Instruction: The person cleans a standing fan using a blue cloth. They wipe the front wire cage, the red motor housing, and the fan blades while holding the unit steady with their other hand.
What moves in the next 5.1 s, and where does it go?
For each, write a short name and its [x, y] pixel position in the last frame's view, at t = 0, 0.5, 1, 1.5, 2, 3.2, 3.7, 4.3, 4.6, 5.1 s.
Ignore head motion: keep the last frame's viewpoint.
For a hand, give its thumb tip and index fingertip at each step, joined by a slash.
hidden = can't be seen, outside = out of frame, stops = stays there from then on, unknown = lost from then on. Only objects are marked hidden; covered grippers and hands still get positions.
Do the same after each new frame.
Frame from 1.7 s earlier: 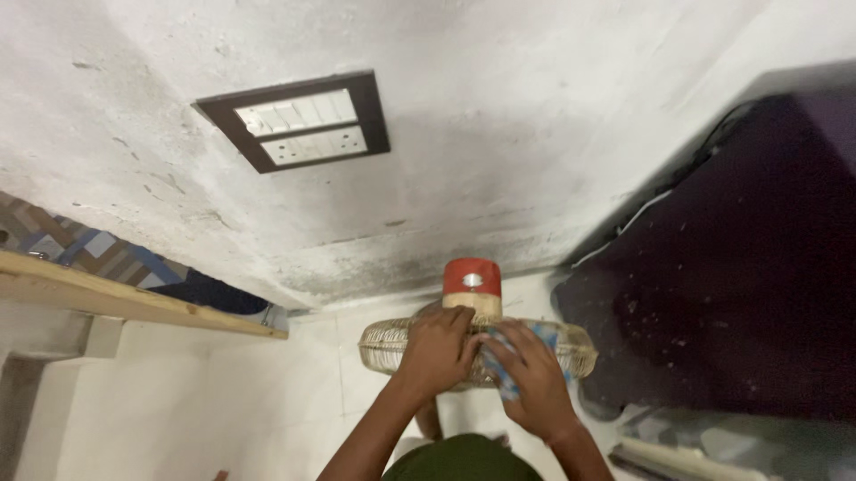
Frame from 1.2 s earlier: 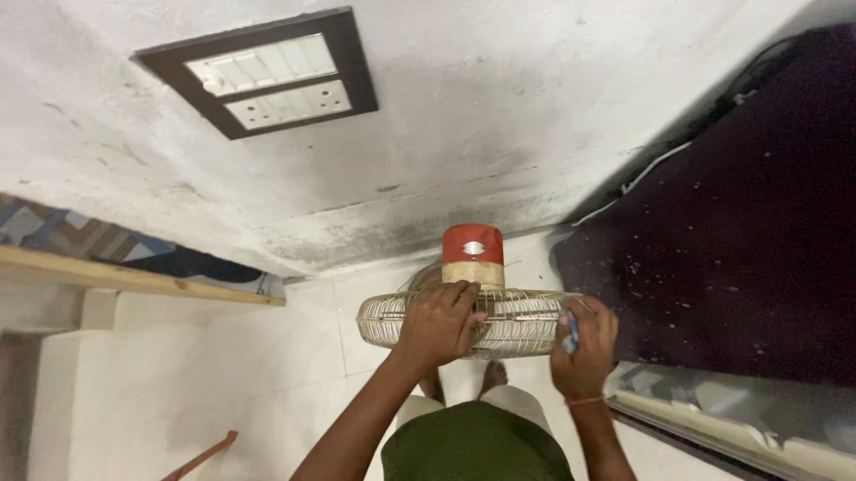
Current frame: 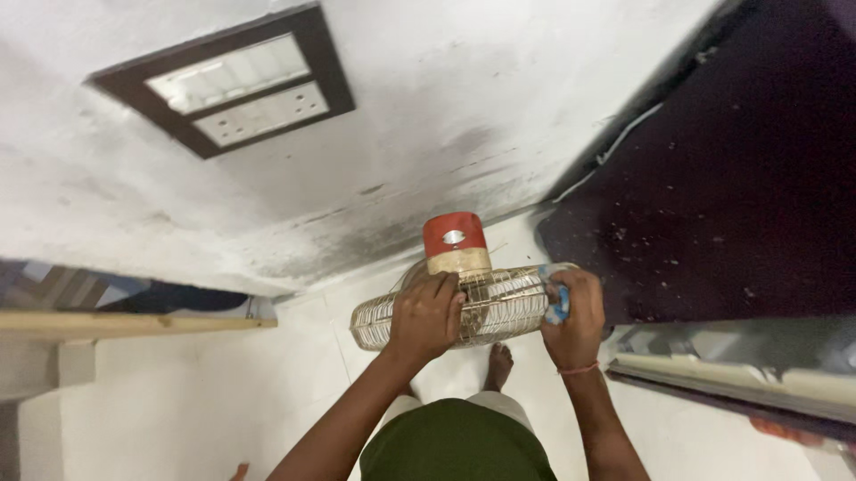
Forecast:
blue checked cloth: [558, 299] [621, 287] [619, 312] [805, 260] [497, 315] [524, 304] [541, 297] [533, 286] [486, 321] [529, 310]
standing fan with red motor housing: [464, 297] [471, 291] [488, 289] [478, 295] [466, 296] [453, 298] [457, 298] [461, 294] stops
left hand: [461, 295]/[456, 276] [466, 292]/[466, 278] [471, 289]/[471, 274] [469, 293]/[467, 281] [459, 296]/[460, 279] [446, 296]/[451, 285] [446, 293]/[451, 283] stops
right hand: [557, 288]/[562, 280] [655, 273]/[654, 267] [657, 281]/[631, 286] [700, 265]/[684, 261] [496, 306]/[502, 289] [523, 302]/[521, 285] [537, 291]/[540, 274] [519, 288]/[521, 269] [477, 322]/[475, 304] [518, 294]/[526, 290]

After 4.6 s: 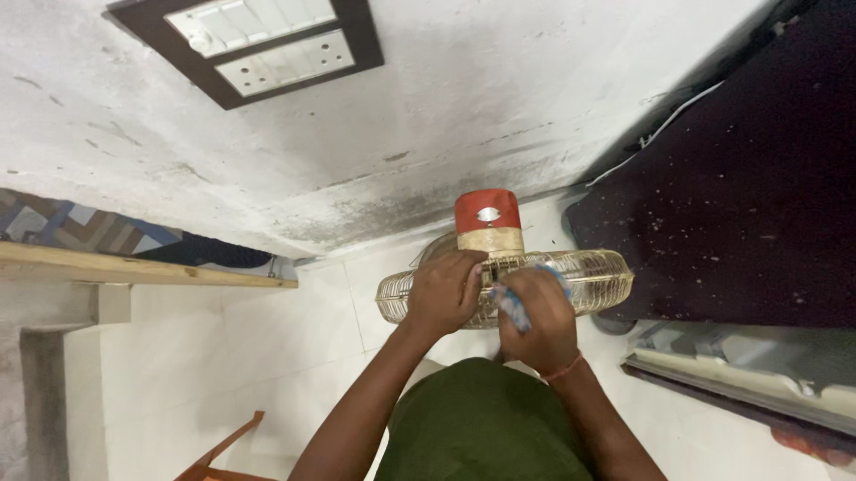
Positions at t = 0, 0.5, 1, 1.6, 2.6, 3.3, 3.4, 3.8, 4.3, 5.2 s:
blue checked cloth: [519, 301] [565, 293] [612, 290] [624, 281] [580, 275] [513, 275] [494, 280] [601, 247] [580, 282] [587, 289]
right hand: [509, 301]/[508, 282] [554, 276]/[563, 271] [602, 272]/[616, 267] [620, 257]/[638, 245] [521, 263]/[525, 246] [502, 274]/[515, 260] [497, 282]/[499, 262] [594, 237]/[601, 243] [556, 271]/[569, 270] [581, 271]/[588, 267]

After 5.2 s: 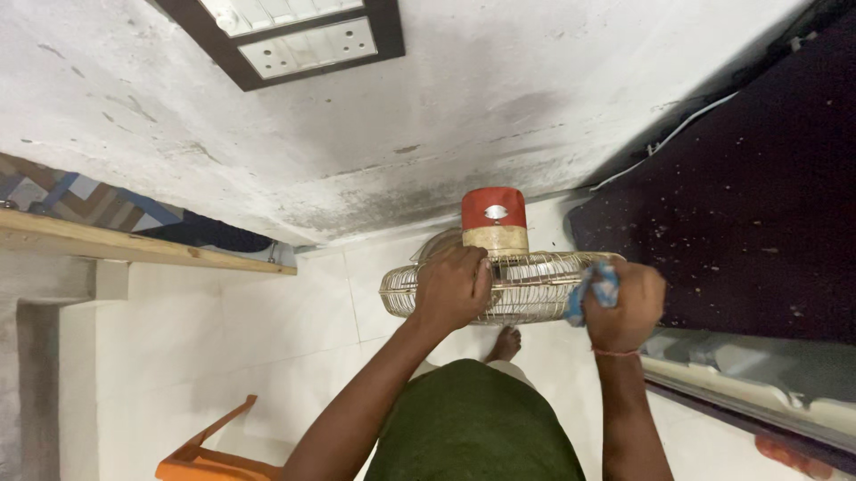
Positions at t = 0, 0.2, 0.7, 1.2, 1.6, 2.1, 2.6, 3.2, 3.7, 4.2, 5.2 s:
blue checked cloth: [594, 290] [507, 317] [561, 297] [576, 289] [532, 308] [626, 279] [560, 332] [580, 319] [638, 303] [545, 335] [597, 323]
standing fan with red motor housing: [500, 274] [502, 275] [497, 277] [497, 273] [489, 270] [512, 278] [510, 296] [507, 284] [504, 285] stops
right hand: [589, 271]/[596, 268] [505, 301]/[510, 293] [559, 279]/[569, 278] [577, 275]/[586, 275] [519, 307]/[530, 296] [627, 275]/[638, 272] [553, 321]/[561, 322] [564, 309]/[594, 303] [606, 299]/[647, 297] [534, 332]/[546, 325] [606, 325]/[622, 327]

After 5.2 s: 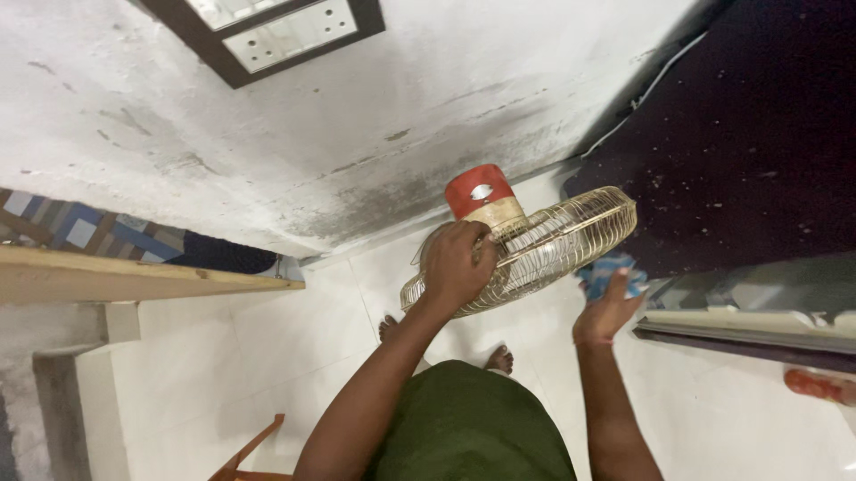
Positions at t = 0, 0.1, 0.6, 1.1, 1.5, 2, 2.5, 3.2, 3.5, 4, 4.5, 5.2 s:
blue checked cloth: [610, 277] [610, 272] [559, 297] [619, 248] [517, 276] [566, 262] [560, 273] [551, 254] [576, 249] [584, 257] [561, 269] [613, 219]
right hand: [619, 276]/[634, 277] [616, 266]/[626, 267] [553, 286]/[560, 284] [605, 234]/[617, 238] [495, 279]/[511, 271] [556, 251]/[565, 249] [556, 262]/[566, 264] [544, 240]/[556, 252] [561, 237]/[568, 253] [585, 248]/[601, 254] [543, 297]/[567, 256] [620, 224]/[637, 205]

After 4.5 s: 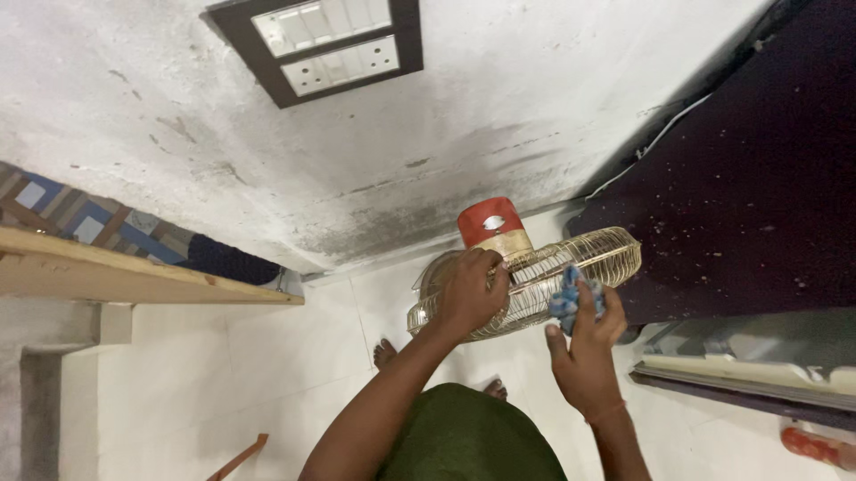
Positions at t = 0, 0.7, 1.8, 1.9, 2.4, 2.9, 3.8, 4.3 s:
blue checked cloth: [574, 298] [623, 254] [618, 268] [602, 277] [599, 295] [614, 256] [599, 280] [630, 256]
right hand: [555, 324]/[579, 286] [629, 259]/[646, 242] [621, 275]/[652, 250] [604, 282]/[616, 260] [598, 313]/[613, 274] [608, 270]/[622, 248] [591, 277]/[596, 273] [623, 257]/[630, 251]

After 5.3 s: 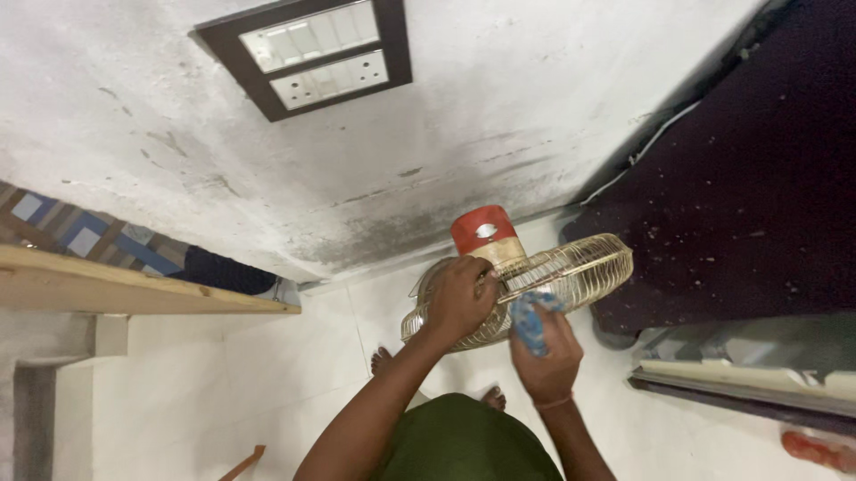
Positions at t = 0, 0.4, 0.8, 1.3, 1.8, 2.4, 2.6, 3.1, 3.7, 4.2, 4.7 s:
blue checked cloth: [532, 318] [625, 279] [542, 340] [604, 306] [619, 310] [557, 340] [614, 304] [529, 352] [548, 345] [597, 284] [536, 312]
right hand: [523, 317]/[536, 305] [616, 280]/[618, 277] [531, 334]/[546, 320] [588, 306]/[599, 297] [609, 317]/[621, 308] [552, 335]/[557, 332] [607, 306]/[615, 299] [529, 357]/[533, 342] [541, 340]/[561, 332] [587, 276]/[607, 277] [523, 303]/[543, 311]

